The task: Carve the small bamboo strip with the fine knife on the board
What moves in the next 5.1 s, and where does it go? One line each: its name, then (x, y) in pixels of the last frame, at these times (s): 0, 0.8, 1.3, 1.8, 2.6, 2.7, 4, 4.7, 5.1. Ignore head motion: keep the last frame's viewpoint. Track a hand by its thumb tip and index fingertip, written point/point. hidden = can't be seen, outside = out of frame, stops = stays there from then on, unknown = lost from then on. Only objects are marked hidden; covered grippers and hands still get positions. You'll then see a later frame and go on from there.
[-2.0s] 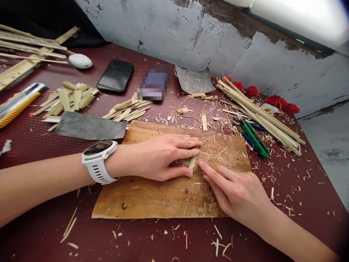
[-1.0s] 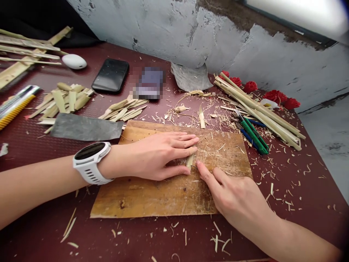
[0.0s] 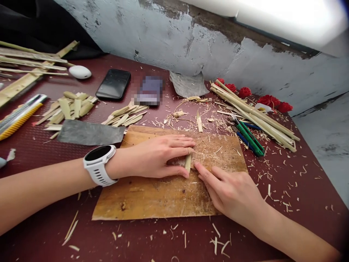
small bamboo strip: (188, 162) (183, 154) (191, 150) (187, 154) (185, 165) (185, 165) (187, 165) stops
fine carving knife with brown handle: (195, 167) (202, 157) (210, 155) (210, 151) (199, 159) (196, 158) (199, 157) (213, 143) (225, 144)
left hand: (189, 176)/(197, 154) (191, 171)/(182, 154) (187, 152)/(182, 151) (185, 153)/(196, 145) (188, 173)/(193, 154) (189, 174)/(193, 154) (188, 182)/(191, 152) (189, 184)/(192, 152) (189, 177)/(191, 153)
right hand: (208, 178)/(196, 163) (206, 166)/(199, 152) (210, 161)/(206, 151) (213, 157)/(207, 147) (209, 165)/(197, 153) (207, 165)/(196, 154) (210, 166)/(200, 153) (215, 150)/(212, 135) (218, 144)/(218, 139)

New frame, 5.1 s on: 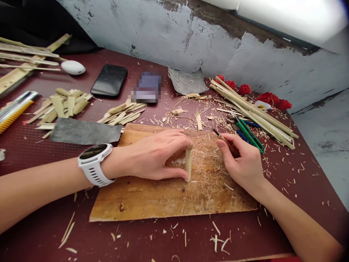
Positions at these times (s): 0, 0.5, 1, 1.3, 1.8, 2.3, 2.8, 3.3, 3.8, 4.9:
small bamboo strip: (188, 162) (190, 146) (194, 146) (198, 146) (200, 148) (201, 148) (203, 151) (203, 156) (191, 148) (185, 164)
fine carving knife with brown handle: (225, 142) (226, 144) (223, 149) (224, 152) (227, 151) (229, 151) (231, 151) (231, 151) (218, 166) (194, 154)
left hand: (189, 177)/(191, 152) (185, 144)/(182, 137) (185, 147)/(188, 137) (186, 149)/(192, 142) (188, 149)/(190, 146) (188, 154)/(192, 145) (189, 153)/(190, 154) (188, 161)/(189, 155) (185, 144)/(187, 136) (186, 167)/(191, 153)
right hand: (218, 143)/(218, 138) (218, 146)/(218, 143) (211, 153)/(214, 150) (208, 158)/(207, 149) (214, 152)/(214, 164) (216, 151)/(216, 166) (217, 152)/(216, 168) (216, 152)/(217, 173) (205, 168)/(204, 182) (209, 164)/(195, 152)

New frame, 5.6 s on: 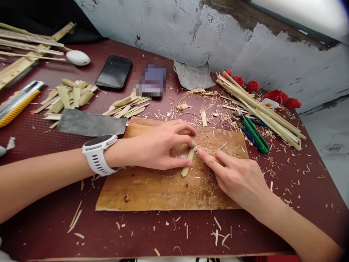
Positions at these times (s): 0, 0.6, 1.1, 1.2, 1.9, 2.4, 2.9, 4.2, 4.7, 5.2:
small bamboo strip: (189, 160) (189, 159) (189, 152) (189, 150) (193, 148) stops
fine carving knife with brown handle: hidden hidden (199, 150) (201, 149) (211, 151) (203, 151) stops
left hand: (192, 164)/(194, 151) (192, 163)/(195, 151) (190, 163)/(198, 148) (190, 160)/(195, 146) (190, 149)/(185, 150) (190, 151)/(185, 153) (187, 152)/(185, 155) (187, 155)/(184, 157) stops
right hand: (216, 164)/(199, 150) (217, 163)/(200, 150) (213, 162)/(202, 148) (213, 161)/(202, 146) (217, 159)/(209, 145) (220, 165)/(207, 150) (218, 166)/(206, 151) (215, 175)/(203, 155) stops

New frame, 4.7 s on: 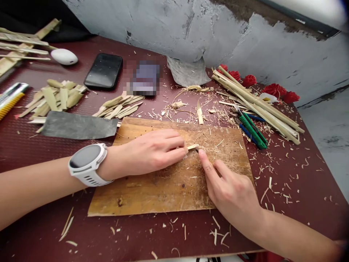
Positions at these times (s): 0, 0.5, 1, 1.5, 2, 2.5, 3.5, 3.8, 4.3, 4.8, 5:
small bamboo strip: (191, 147) (191, 147) (191, 147) (192, 147) (192, 145) (191, 147) (184, 148) stops
fine carving knife with brown handle: (197, 151) (197, 151) (197, 149) (195, 150) (196, 150) (197, 151) (194, 153) (189, 157) stops
left hand: (182, 153)/(181, 158) (182, 154)/(180, 158) (182, 153)/(180, 156) (183, 155)/(182, 158) (184, 149)/(183, 151) (184, 146)/(185, 147) (181, 151)/(192, 149) stops
right hand: (213, 172)/(201, 152) (213, 171)/(200, 152) (213, 170)/(201, 151) (214, 170)/(199, 151) (212, 168)/(199, 150) (209, 167)/(200, 150) (208, 168)/(196, 152) (204, 170)/(192, 157) (204, 169)/(191, 158) stops

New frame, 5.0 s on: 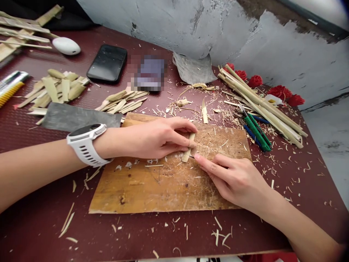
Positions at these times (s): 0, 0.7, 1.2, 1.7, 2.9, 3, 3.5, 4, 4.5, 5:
small bamboo strip: (188, 148) (188, 149) (188, 149) (189, 149) (189, 149) (189, 149) (189, 151) (188, 154) (186, 155) (186, 157)
left hand: (186, 150)/(198, 150) (185, 150)/(197, 150) (185, 150)/(196, 150) (185, 150)/(198, 151) (185, 149)/(198, 151) (185, 149)/(198, 150) (186, 150)/(196, 150) (185, 149)/(190, 153) (180, 143)/(186, 154) (181, 145)/(194, 155)

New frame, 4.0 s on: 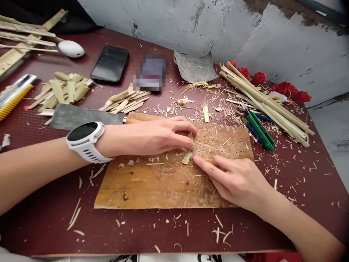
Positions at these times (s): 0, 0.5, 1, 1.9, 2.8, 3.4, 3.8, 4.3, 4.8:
left hand: (185, 148)/(191, 152) (180, 141)/(187, 153) (181, 143)/(195, 153) (182, 146)/(192, 157) (181, 146)/(194, 158) (180, 145)/(194, 156) (177, 144)/(190, 154) (183, 143)/(190, 158) (182, 144)/(192, 157)

